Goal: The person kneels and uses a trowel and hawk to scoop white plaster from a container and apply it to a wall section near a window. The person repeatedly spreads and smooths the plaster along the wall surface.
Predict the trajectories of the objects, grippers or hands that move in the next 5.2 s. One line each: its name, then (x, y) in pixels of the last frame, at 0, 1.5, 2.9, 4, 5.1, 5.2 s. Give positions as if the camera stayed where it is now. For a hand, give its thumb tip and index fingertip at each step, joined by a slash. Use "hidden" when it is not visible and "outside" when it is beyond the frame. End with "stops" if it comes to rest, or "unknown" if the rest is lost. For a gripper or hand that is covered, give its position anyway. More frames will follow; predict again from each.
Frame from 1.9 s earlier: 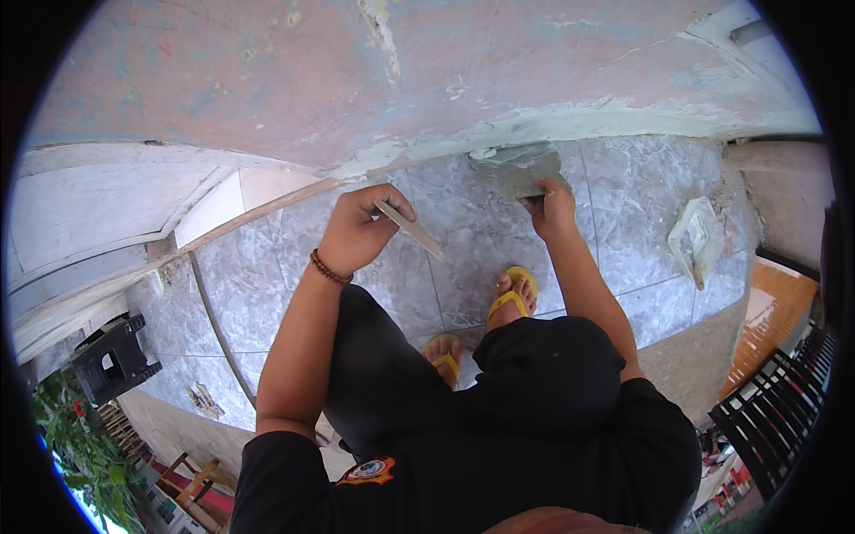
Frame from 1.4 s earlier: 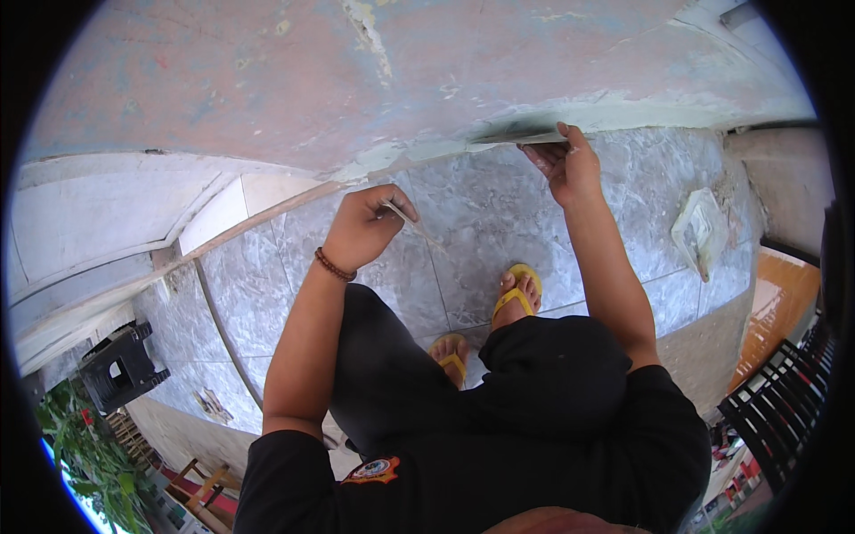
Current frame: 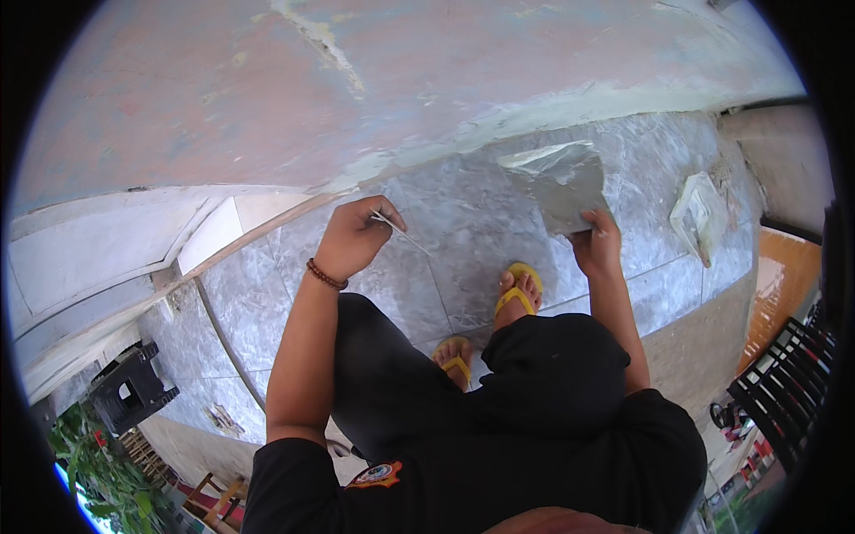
large metal plastering sheet: (558, 184) (484, 176) (395, 194) (401, 203) (368, 193) (361, 184)
small rectangular metal scraper: (405, 236) (399, 235) (285, 242) (291, 249) (288, 265) (283, 260)
left hand: (385, 229)/(397, 226) (375, 235)/(389, 232) (272, 252)/(272, 235) (276, 260)/(278, 241) (275, 272)/(277, 253) (271, 271)/(273, 253)
right hand: (588, 209)/(576, 186) (509, 188)/(494, 179) (424, 195)/(412, 190) (427, 208)/(413, 200) (393, 186)/(379, 185) (389, 171)/(374, 170)

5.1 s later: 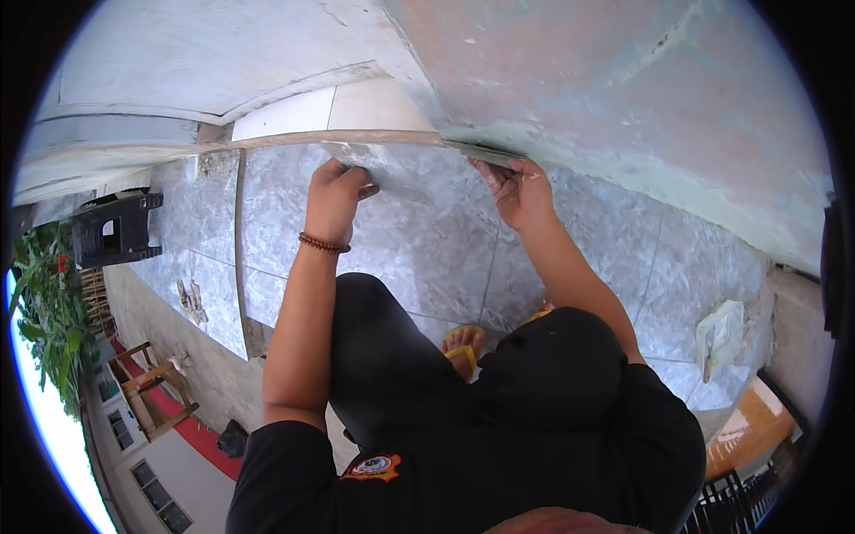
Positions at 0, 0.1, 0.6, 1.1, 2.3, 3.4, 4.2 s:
large metal plastering sheet: (484, 152) (483, 140) (528, 211) (537, 162) hidden hidden hidden
small rectangular metal scraper: (381, 172) (378, 166) (378, 165) (416, 158) outside hidden hidden
left hand: (364, 172)/(375, 156) (360, 169)/(371, 153) (362, 163)/(370, 149) (394, 155)/(402, 146) outside unknown
right hand: (513, 160)/(495, 151) (519, 145)/(501, 136) (564, 236)/(540, 223) (553, 176)/(533, 162) unknown

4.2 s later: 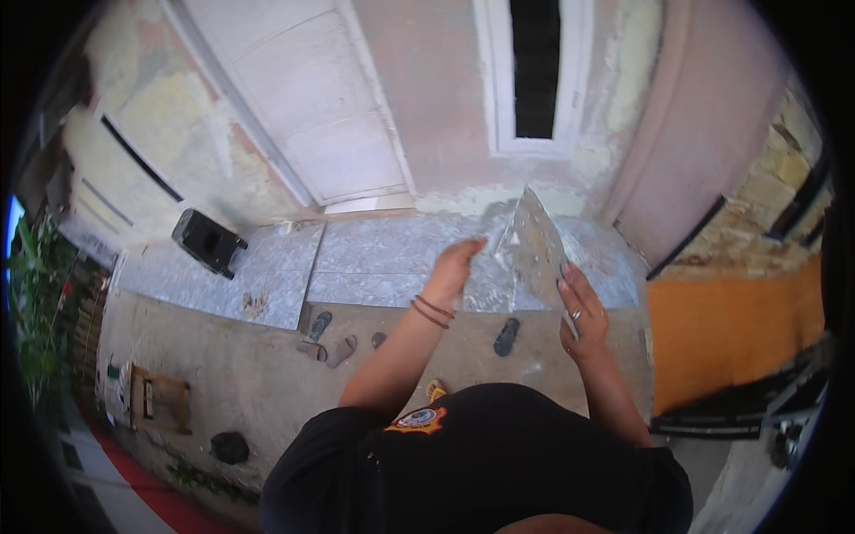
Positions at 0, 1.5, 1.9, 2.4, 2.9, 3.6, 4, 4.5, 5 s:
large metal plastering sheet: (541, 254) (539, 222) (574, 226) (569, 246) (555, 227) (583, 168) (631, 121) (667, 43) (626, 12)
small rectangular metal scraper: (494, 247) (495, 256) (471, 235) (463, 208) (499, 229) (390, 205) (435, 154) (482, 122) (484, 118)
left hand: (476, 240)/(484, 240) (483, 257)/(489, 253) (459, 245)/(460, 241) (457, 218)/(461, 214) (495, 254)/(495, 241) (384, 200)/(379, 205) (427, 150)/(424, 155) (475, 115)/(472, 121) (476, 111)/(477, 115)
right hand: (573, 312)/(566, 281) (556, 246)/(547, 229) (585, 244)/(579, 232) (572, 271)/(584, 252) (562, 248)/(559, 233) (589, 182)/(582, 169) (631, 133)/(629, 125) (658, 48)/(664, 51) (629, 33)/(638, 17)

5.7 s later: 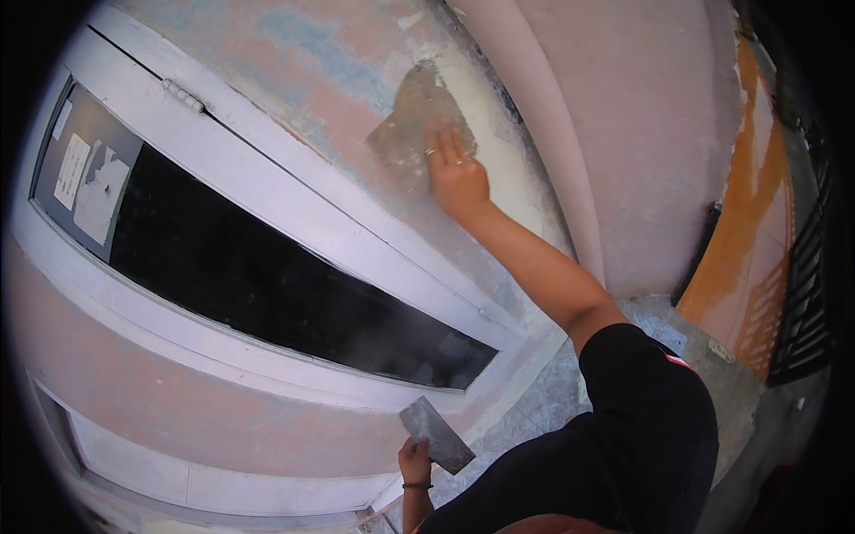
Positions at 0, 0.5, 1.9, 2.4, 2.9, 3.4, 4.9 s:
large metal plastering sheet: (419, 123) (428, 121) (461, 139) (443, 119) (443, 151) (462, 179) (500, 270)
small rectangular metal scraper: (437, 435) (438, 436) (430, 441) (428, 444) (431, 434) (422, 445) (417, 405)
left hand: (424, 436)/(429, 437) (425, 436)/(429, 436) (415, 442)/(418, 436) (414, 447)/(418, 443) (416, 436)/(420, 432) (408, 448)/(410, 441) (399, 410)/(403, 398)
right hand: (444, 161)/(433, 123) (459, 159)/(448, 118) (476, 180)/(474, 139) (461, 157)/(450, 121) (470, 185)/(459, 145) (488, 212)/(474, 180) (500, 313)/(499, 304)

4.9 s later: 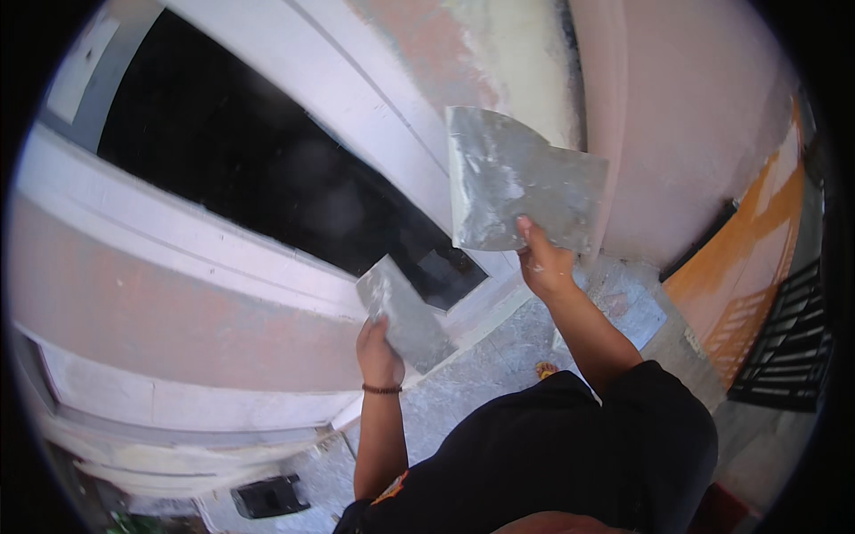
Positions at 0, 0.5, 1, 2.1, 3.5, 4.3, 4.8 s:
large metal plastering sheet: (521, 184) (431, 348) (585, 324) (563, 263) (541, 230) (521, 217) (525, 211)
small rectangular metal scraper: (405, 315) (452, 257) (421, 272) (445, 349) (429, 358) (430, 359) (436, 355)
left hand: (385, 319)/(390, 306) (429, 287)/(453, 278) (402, 280)/(412, 267) (439, 349)/(435, 348) (422, 356)/(412, 360) (422, 356)/(415, 359) (429, 352)/(423, 354)
right hand: (514, 228)/(511, 220) (488, 346)/(466, 334) (584, 356)/(603, 332) (562, 281)/(559, 273) (525, 246)/(539, 236) (509, 237)/(521, 216) (514, 229)/(531, 212)

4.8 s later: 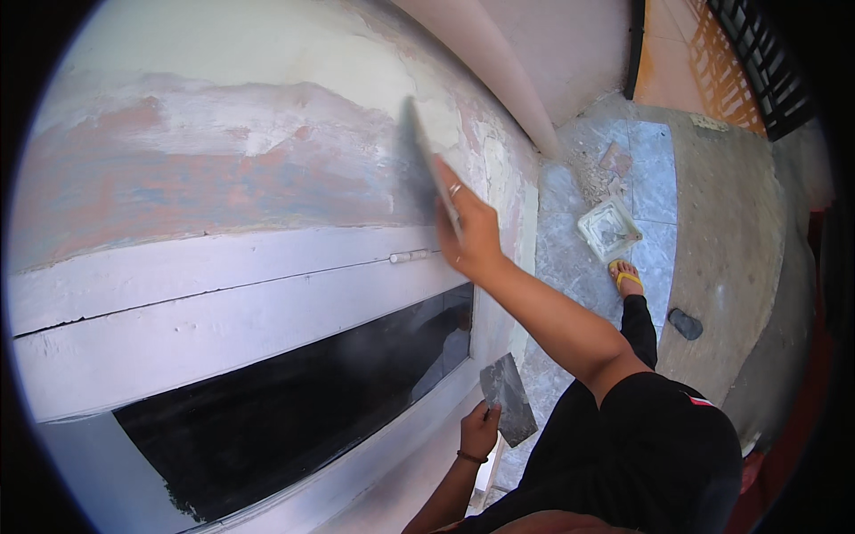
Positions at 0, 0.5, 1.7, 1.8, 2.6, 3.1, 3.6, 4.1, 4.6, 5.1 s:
large metal plastering sheet: (436, 174) (615, 252) (656, 280) (661, 273) (682, 242) (683, 242) (679, 249) stops
small rectangular metal scraper: (508, 399) (513, 357) (587, 327) (586, 327) (588, 251) (579, 259) (596, 266) (620, 269) stops
left hand: (499, 405)/(495, 409) (495, 367)/(502, 357) (572, 328)/(577, 325) (572, 329)/(577, 326) (577, 255)/(580, 253) (568, 263)/(571, 261) (590, 252)/(586, 256) (607, 253)/(601, 252) stops
right hand: (451, 206)/(447, 164) (626, 269)/(619, 258) (675, 279)/(667, 278) (680, 274)/(672, 272) (689, 251)/(685, 244) (686, 254)/(689, 255) (632, 235)/(632, 230) (629, 231)/(627, 222) (641, 251)/(640, 244) (639, 264)/(631, 256)

